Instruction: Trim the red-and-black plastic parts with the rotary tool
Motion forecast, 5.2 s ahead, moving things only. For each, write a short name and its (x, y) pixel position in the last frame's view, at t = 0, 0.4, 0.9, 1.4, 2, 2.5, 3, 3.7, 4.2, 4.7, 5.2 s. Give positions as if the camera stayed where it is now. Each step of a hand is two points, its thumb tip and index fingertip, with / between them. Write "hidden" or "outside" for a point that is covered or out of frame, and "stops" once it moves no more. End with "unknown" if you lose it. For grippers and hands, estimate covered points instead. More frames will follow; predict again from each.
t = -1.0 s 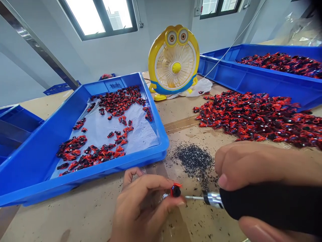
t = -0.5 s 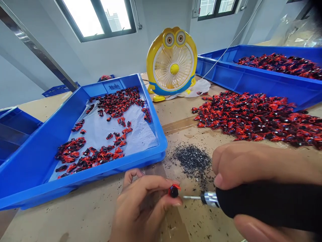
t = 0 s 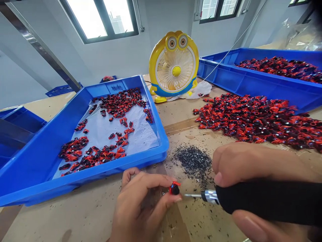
black rotary tool: (264, 200) (265, 200) (266, 198) (254, 201) (252, 191) (259, 191) (265, 194) (253, 206) (248, 199) (253, 185) (259, 191)
red-and-black plastic part: (175, 188) (173, 188) (175, 190) (180, 194) (180, 195) (179, 195) (180, 196) (181, 193) (182, 194) (175, 187) (177, 192)
left hand: (177, 190)/(170, 185) (174, 190)/(171, 185) (178, 192)/(174, 187) (179, 197)/(179, 194) (181, 195)/(178, 191) (182, 201)/(177, 192) (182, 201)/(177, 195) (175, 192)/(179, 189) (180, 198)/(181, 190) (174, 187)/(175, 185) (173, 188)/(175, 186)
right hand: (234, 217)/(221, 189) (229, 209)/(218, 190) (230, 205)/(218, 188) (197, 206)/(202, 196) (196, 200)/(200, 190) (207, 229)/(208, 186) (218, 214)/(217, 187) (193, 201)/(203, 199) (199, 206)/(204, 193) (227, 198)/(217, 181) (215, 225)/(215, 182)

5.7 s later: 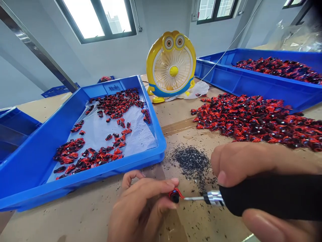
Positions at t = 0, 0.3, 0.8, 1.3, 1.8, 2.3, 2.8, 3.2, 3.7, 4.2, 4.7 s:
black rotary tool: (266, 196) (277, 206) (265, 208) (270, 213) (265, 214) (260, 204) (254, 196) (249, 191) (271, 183) (271, 180) (274, 175)
red-and-black plastic part: (175, 196) (177, 203) (180, 201) (180, 199) (180, 198) (179, 198) (179, 199) (178, 196) (176, 197) (174, 195) (175, 193)
left hand: (172, 195)/(174, 190) (176, 203)/(176, 195) (177, 201)/(177, 196) (178, 199)/(178, 193) (181, 203)/(179, 194) (182, 205)/(181, 193) (177, 207)/(179, 195) (176, 202)/(179, 190) (170, 200)/(176, 188) (174, 197)/(174, 189) (172, 194)/(173, 190)
right hand: (238, 208)/(226, 191) (225, 236)/(226, 194) (198, 218)/(212, 202) outside/(221, 204) outside/(206, 203) (211, 218)/(209, 200) (201, 208)/(204, 198) (199, 203)/(202, 192) unknown

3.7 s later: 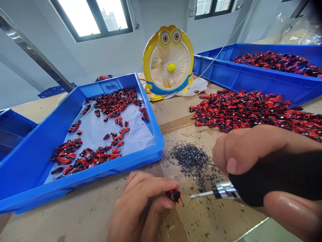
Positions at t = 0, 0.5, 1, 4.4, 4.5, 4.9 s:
black rotary tool: (272, 180) (272, 176) (274, 171) (245, 131) (278, 117) hidden
red-and-black plastic part: hidden hidden hidden (105, 118) (133, 139) (141, 161)
left hand: (168, 198)/(175, 187) (172, 196)/(172, 187) (171, 192)/(171, 189) (107, 112)/(119, 109) (136, 142)/(141, 126) (147, 160)/(149, 155)

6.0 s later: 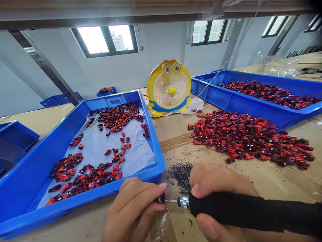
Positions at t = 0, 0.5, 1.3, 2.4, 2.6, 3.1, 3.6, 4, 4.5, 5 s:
black rotary tool: (249, 212) (247, 225) (242, 224) (234, 223) (234, 221) (235, 220) (232, 222) (234, 221) (233, 220) (236, 221)
red-and-black plastic part: (160, 198) (163, 202) (166, 204) (167, 204) (166, 204) (166, 205) (166, 204) (167, 205) (166, 204) (166, 202)
left hand: (161, 203)/(165, 189) (165, 202)/(167, 195) (171, 205)/(171, 196) (170, 207)/(171, 199) (169, 206)/(170, 197) (166, 205)/(168, 196) (168, 208)/(169, 196) (168, 206)/(168, 197) (170, 206)/(171, 196) (168, 203)/(171, 195)
right hand: (201, 223)/(197, 199) (201, 231)/(192, 210) (198, 227)/(195, 216) (187, 218)/(188, 208) (188, 220)/(190, 209) (191, 221)/(190, 211) (197, 228)/(194, 218) (194, 220)/(190, 211) (195, 225)/(193, 214) (183, 219)/(188, 211)

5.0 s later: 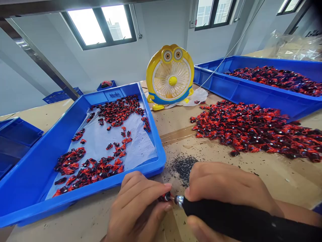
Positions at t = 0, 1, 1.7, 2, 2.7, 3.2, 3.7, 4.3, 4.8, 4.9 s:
black rotary tool: (241, 220) (255, 210) (252, 216) (251, 217) (247, 212) (238, 211) (237, 214) (237, 214) (237, 210) (236, 208)
left hand: (168, 197)/(171, 190) (168, 204)/(170, 190) (173, 206)/(170, 192) (172, 210)/(168, 195) (176, 200)/(173, 192) (176, 200)/(174, 191) (175, 199)/(175, 191) (173, 197)/(175, 189) (172, 195)/(175, 189) (171, 194)/(174, 189)
right hand: (183, 216)/(189, 208) (224, 216)/(218, 198) (202, 214)/(213, 201) (203, 222)/(214, 206) (197, 211)/(203, 201) (188, 198)/(194, 199) (185, 202)/(189, 200) (188, 205)/(192, 202) (186, 198)/(190, 197) (186, 198)/(188, 195)

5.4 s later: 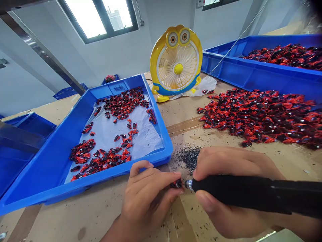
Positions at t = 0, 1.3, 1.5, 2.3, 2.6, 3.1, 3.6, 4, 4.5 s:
black rotary tool: (251, 193) (262, 191) (259, 191) (249, 188) (249, 189) (245, 188) (246, 183) (248, 183) (250, 183)
left hand: (178, 181)/(182, 178) (182, 189)/(182, 179) (182, 187)/(182, 178) (181, 182)/(184, 181) (180, 183)/(184, 179) (180, 183)/(183, 177) (180, 182)/(182, 178) (180, 181)/(183, 177) (181, 185)/(182, 179)
right hand: (195, 184)/(197, 183) (198, 200)/(207, 180) (197, 185)/(204, 179) (194, 186)/(196, 180) (194, 185)/(199, 183) (196, 181)/(196, 182) (196, 180)/(195, 181) (196, 181)/(194, 180) (195, 183)/(196, 179)

